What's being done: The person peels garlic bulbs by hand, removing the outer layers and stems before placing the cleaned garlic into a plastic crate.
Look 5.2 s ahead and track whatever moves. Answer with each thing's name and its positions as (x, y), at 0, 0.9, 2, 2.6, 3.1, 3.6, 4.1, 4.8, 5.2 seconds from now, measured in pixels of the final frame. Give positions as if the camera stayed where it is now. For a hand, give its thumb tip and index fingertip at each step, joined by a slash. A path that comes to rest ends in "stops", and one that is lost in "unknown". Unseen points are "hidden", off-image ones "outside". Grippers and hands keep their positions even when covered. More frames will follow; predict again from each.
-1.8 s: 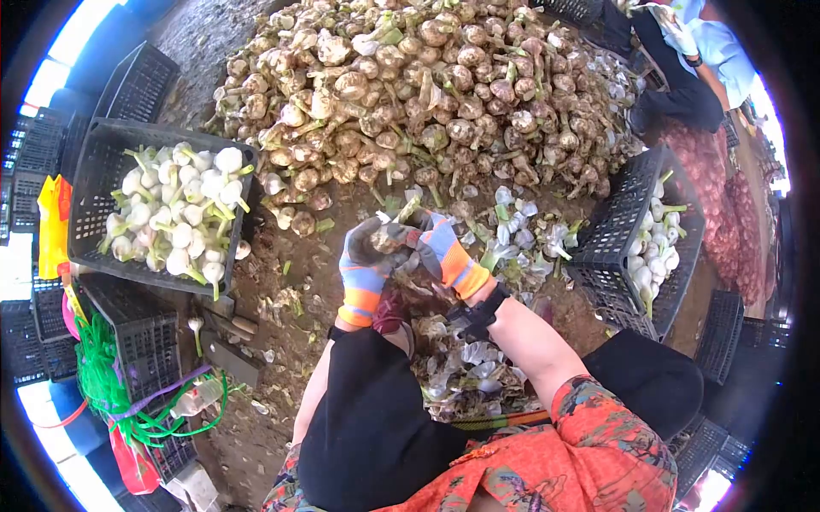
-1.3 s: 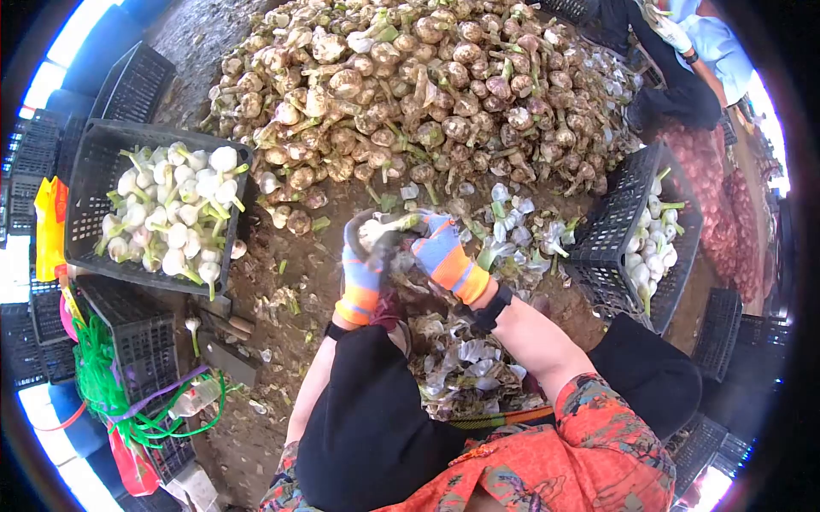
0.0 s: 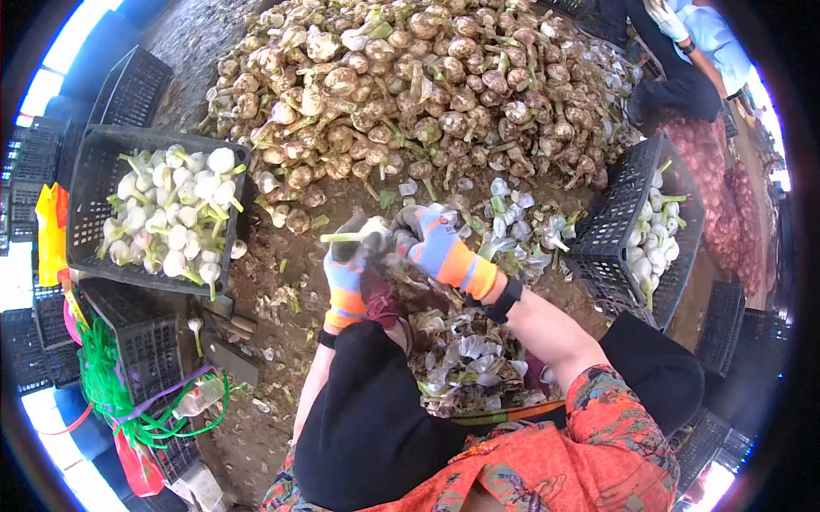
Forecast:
garlic bulb with stem: hidden (380, 209) (371, 230) (378, 233) (379, 234) (372, 238) (397, 210) (378, 253) (377, 231)
left hand: (370, 238)/(359, 220) (361, 210)/(388, 207) (382, 237)/(365, 212) (420, 273)/(368, 211) (411, 263)/(370, 214) (393, 249)/(379, 224) (412, 256)/(374, 206) (397, 254)/(361, 203) (375, 241)/(358, 217)
right hand: (398, 244)/(396, 236) (394, 230)/(391, 215) (397, 233)/(392, 212) (392, 240)/(385, 222) (399, 241)/(388, 221) (405, 240)/(396, 225) (414, 224)/(411, 214) (392, 259)/(392, 246) (398, 252)/(400, 239)

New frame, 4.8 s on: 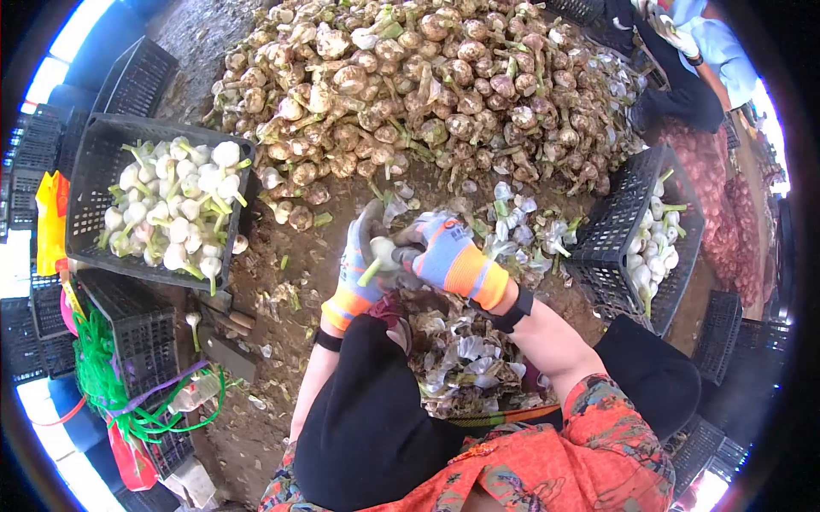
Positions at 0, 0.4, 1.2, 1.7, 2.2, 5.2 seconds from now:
garlic bulb with stem: (383, 252) (382, 230) hidden hidden hidden hidden
garlic bulb with stem: hidden hidden hidden (384, 217) (378, 226) (731, 308)
left hand: (402, 254)/(368, 202) (381, 241)/(363, 216) (197, 213)/(216, 186) (389, 239)/(373, 205) (398, 239)/(366, 215) (375, 217)/(364, 196)
right hand: (398, 258)/(397, 245) (403, 252)/(405, 239) (384, 172)/(386, 161) (417, 206)/(405, 192) (396, 222)/(389, 218) (741, 299)/(737, 292)

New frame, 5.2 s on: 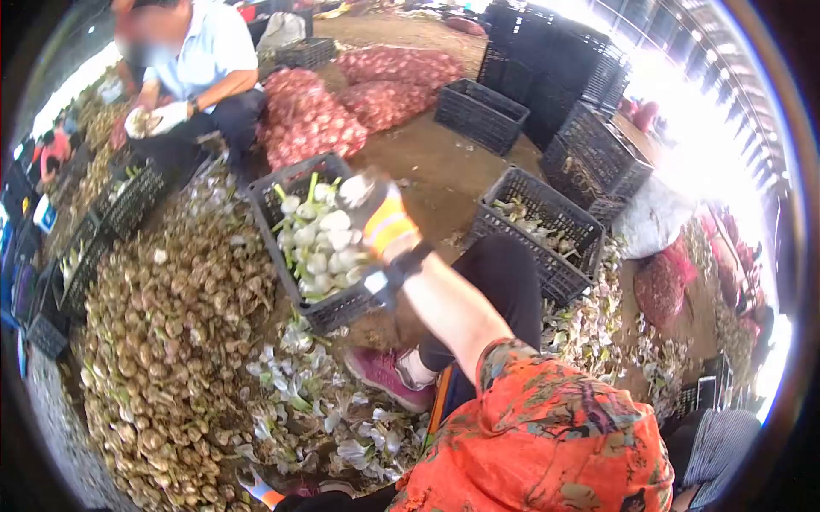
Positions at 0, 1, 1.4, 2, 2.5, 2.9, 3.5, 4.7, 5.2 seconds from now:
black plastic crate: (538, 233) (479, 188) (313, 265) stops
garlic bulb with stem: hidden hidden hidden (211, 448) (224, 456) (226, 453) (227, 455) (232, 456) (205, 489)
left hand: (248, 467)/(232, 467) outside (225, 453)/(208, 452) (218, 454)/(201, 454) (235, 457)/(216, 461) (236, 456)/(219, 460) (231, 459)/(221, 452) (236, 463)/(224, 456) (200, 508)/(193, 494)
right hand: (346, 174)/(340, 178) (480, 147)/(482, 150) (206, 251)/(200, 251) (218, 432)/(214, 432) (228, 447)/(216, 441) (233, 445)/(222, 440) (236, 449)/(230, 448) (238, 443)/(230, 432) (222, 406)/(210, 395)

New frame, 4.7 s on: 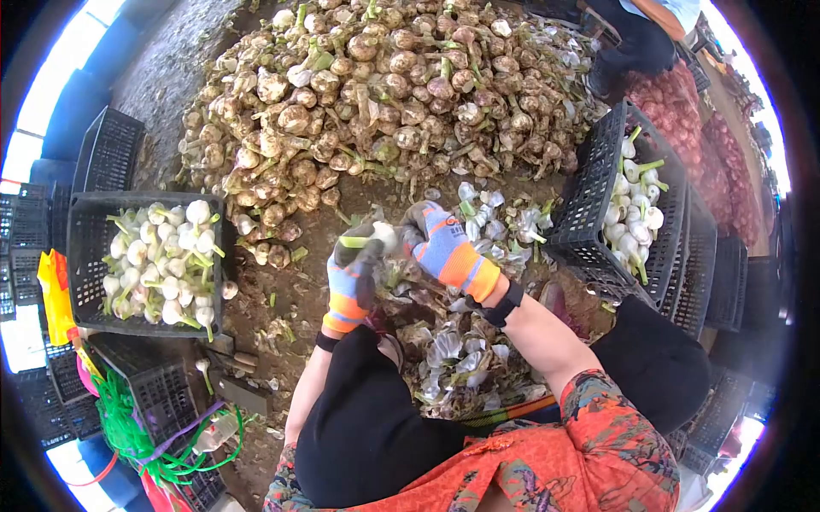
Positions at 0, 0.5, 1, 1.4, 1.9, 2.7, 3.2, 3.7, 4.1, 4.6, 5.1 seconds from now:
garlic bulb with stem: (381, 237) (302, 228) hidden hidden hidden hidden hidden hidden hidden hidden hidden
large garlic bulb with green stem: hidden hidden (418, 171) (383, 229) (384, 228) (385, 249) (381, 257) (371, 231) (380, 232) (392, 233) (421, 216)
left hand: (377, 247)/(368, 225) (266, 237)/(278, 215) (353, 233)/(328, 200) (393, 249)/(358, 217) (374, 245)/(358, 213) (398, 278)/(370, 215) (399, 267)/(355, 209) (361, 243)/(350, 224) (365, 245)/(357, 228) (381, 243)/(380, 214) (436, 235)/(428, 199)
right hand: (409, 237)/(411, 217) (427, 188)/(427, 165) (419, 180)/(411, 172) (390, 215)/(385, 208) (412, 233)/(400, 213) (435, 223)/(435, 207) (400, 254)/(395, 235) (411, 235)/(408, 214) (401, 231)/(408, 212) (435, 239)/(424, 225) (500, 228)/(482, 217)

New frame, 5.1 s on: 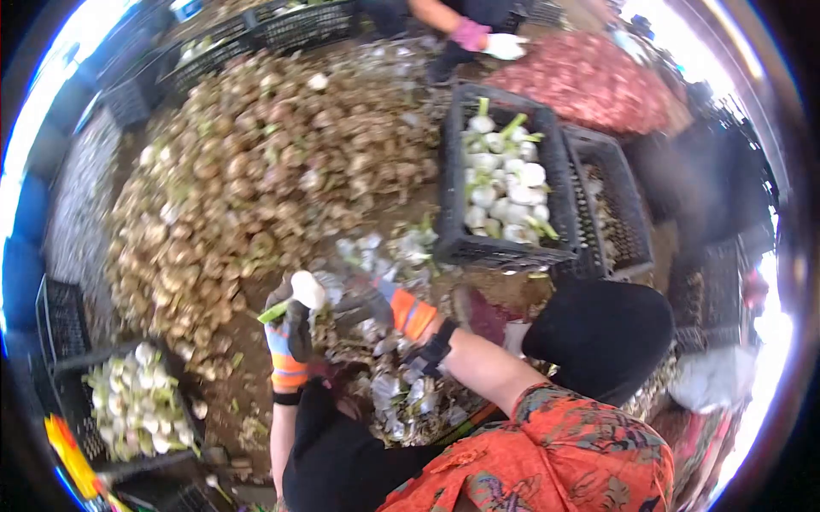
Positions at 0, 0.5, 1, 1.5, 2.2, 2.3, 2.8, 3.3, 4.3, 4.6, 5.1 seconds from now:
large garlic bulb with green stem: (307, 289) (530, 174) stops
garlic bulb with stem: hidden hidden (313, 291) (300, 298) (298, 300) (300, 302) (302, 297) (305, 309) (298, 303) (292, 309) (296, 320)
left hand: (300, 311)/(287, 282) (295, 298)/(282, 284) (304, 302)/(302, 286) (311, 309)/(284, 292) (311, 310)/(288, 300) (312, 312)/(289, 301) (305, 303)/(294, 285) (318, 310)/(304, 292) (286, 310)/(290, 296) (272, 317)/(278, 296) (275, 324)/(273, 303)
right hand: (350, 280)/(336, 276) (360, 210)/(360, 199) (333, 287)/(320, 270) (306, 280)/(302, 272) (303, 292)/(296, 283) (311, 299)/(303, 290) (325, 305)/(309, 285) (337, 295)/(324, 284) (321, 305)/(317, 288) (316, 305)/(305, 296) (325, 304)/(321, 300)

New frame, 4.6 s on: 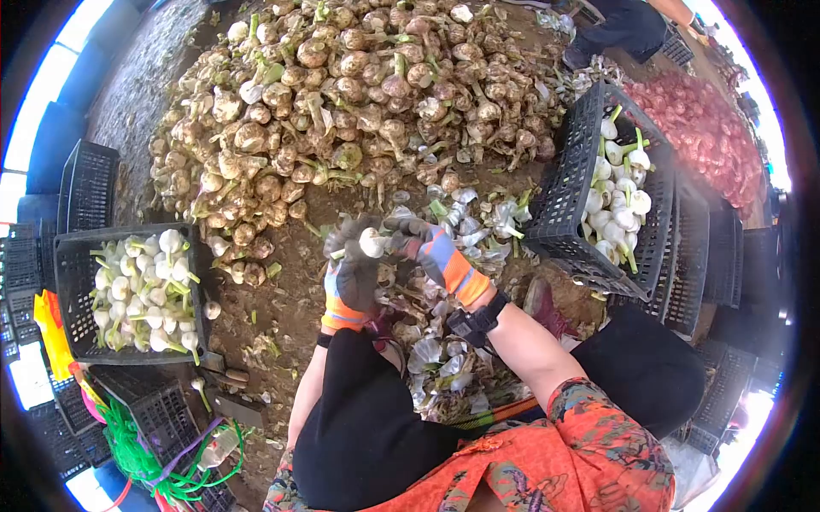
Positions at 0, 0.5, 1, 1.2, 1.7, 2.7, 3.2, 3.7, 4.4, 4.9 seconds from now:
garlic bulb with stem: hidden hidden hidden (429, 192) (396, 229) (384, 231) (380, 226) (387, 243) (390, 249) (360, 236)
left hand: (351, 245)/(363, 223) (349, 253)/(353, 228) (132, 317)/(137, 259) (277, 219)/(296, 206) (395, 250)/(386, 209) (394, 242)/(372, 213) (382, 234)/(374, 212) (401, 259)/(386, 222) (385, 257)/(387, 231) (338, 234)/(351, 217)
right hand: (400, 245)/(391, 231) (406, 246)/(404, 240) (451, 186)/(458, 182) (428, 195)/(426, 177) (402, 226)/(394, 209) (406, 222)/(400, 205) (408, 235)/(397, 215) (418, 218)/(417, 215) (412, 244)/(410, 226) (416, 231)/(422, 214)

